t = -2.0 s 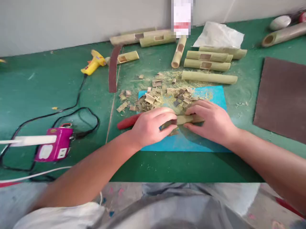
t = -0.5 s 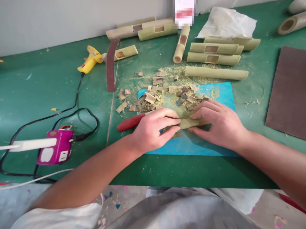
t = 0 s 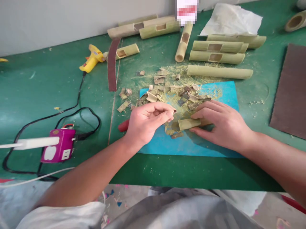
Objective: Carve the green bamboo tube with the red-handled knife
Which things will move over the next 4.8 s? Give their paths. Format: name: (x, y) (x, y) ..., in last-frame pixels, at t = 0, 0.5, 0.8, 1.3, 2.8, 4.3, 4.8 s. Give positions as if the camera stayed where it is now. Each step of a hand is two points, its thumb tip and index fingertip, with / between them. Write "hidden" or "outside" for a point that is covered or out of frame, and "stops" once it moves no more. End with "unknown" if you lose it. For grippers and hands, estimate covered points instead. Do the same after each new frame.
small folded sandpaper piece: (174, 111) (174, 113) (178, 123) (178, 123) (174, 117) (177, 118) (178, 117)
left hand: (173, 113)/(174, 113) (175, 119)/(175, 109) (179, 126)/(186, 121) (180, 124)/(183, 121) (180, 120)/(175, 117) (182, 120)/(173, 122) (184, 124)/(174, 124)

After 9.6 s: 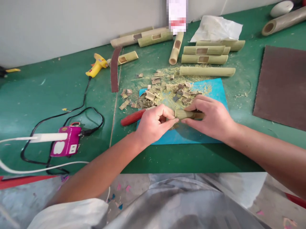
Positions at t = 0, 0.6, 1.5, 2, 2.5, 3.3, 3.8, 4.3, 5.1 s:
green bamboo tube with notch: (193, 115) (194, 116) (193, 115) (195, 114) (197, 113) (194, 112) (186, 114) stops
left hand: (179, 118)/(172, 121) (179, 117)/(171, 118) (173, 107)/(171, 106) (174, 109)/(175, 107) (174, 109)/(175, 106) (173, 109)/(169, 104) (171, 106)/(170, 102) (171, 104)/(172, 101) (169, 103)/(173, 100)
right hand: (184, 118)/(187, 115) (184, 119)/(188, 115) (186, 119)/(185, 114) (192, 122)/(191, 112) (201, 115)/(199, 111) (204, 115)/(204, 110) (191, 121)/(193, 115) (191, 124)/(193, 118) (190, 124)/(191, 117)

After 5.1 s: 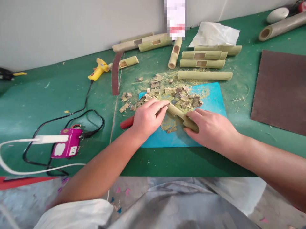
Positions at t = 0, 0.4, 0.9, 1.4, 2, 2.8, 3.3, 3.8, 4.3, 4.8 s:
small folded sandpaper piece: (167, 105) (172, 110) hidden hidden hidden hidden hidden hidden hidden hidden
left hand: (167, 107)/(170, 104) (170, 111)/(174, 109) (173, 115)/(176, 110) (170, 111)/(173, 108) (169, 111)/(171, 109) (171, 114)/(174, 110) (174, 116)/(175, 111) (172, 114)/(173, 111) (170, 112)/(171, 110) (169, 106)/(169, 106)

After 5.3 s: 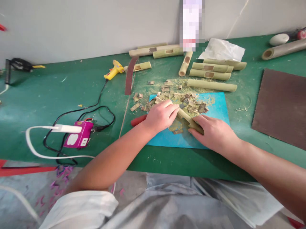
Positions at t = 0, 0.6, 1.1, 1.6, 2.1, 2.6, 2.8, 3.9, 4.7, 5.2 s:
left hand: (178, 108)/(177, 110) (177, 109)/(178, 108) (177, 108)/(177, 107) (178, 110)/(178, 109) (179, 113)/(179, 111) stops
right hand: (192, 129)/(195, 126) (192, 129)/(194, 126) (192, 129)/(194, 126) (192, 129)/(192, 122) (192, 129)/(190, 120) (191, 130)/(191, 121) stops

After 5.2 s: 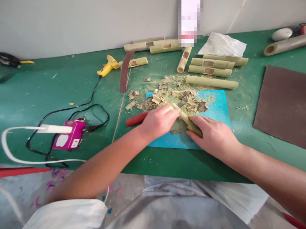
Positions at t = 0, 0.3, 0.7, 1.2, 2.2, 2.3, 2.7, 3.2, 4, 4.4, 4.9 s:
left hand: (177, 114)/(179, 113) (176, 113)/(177, 112) (178, 116)/(179, 113) (178, 116)/(180, 113) (179, 117)/(182, 113) (177, 114)/(178, 112) (178, 116)/(181, 114) (176, 110)/(177, 109) (174, 107)/(176, 104) (178, 114)/(180, 110) (178, 115)/(181, 112)
right hand: (191, 130)/(190, 122) (191, 130)/(190, 122) (191, 130)/(190, 122) (191, 131)/(190, 122) (191, 130)/(190, 122) (191, 130)/(190, 121) (191, 130)/(191, 124) (191, 129)/(191, 124) (193, 127)/(196, 127) stops

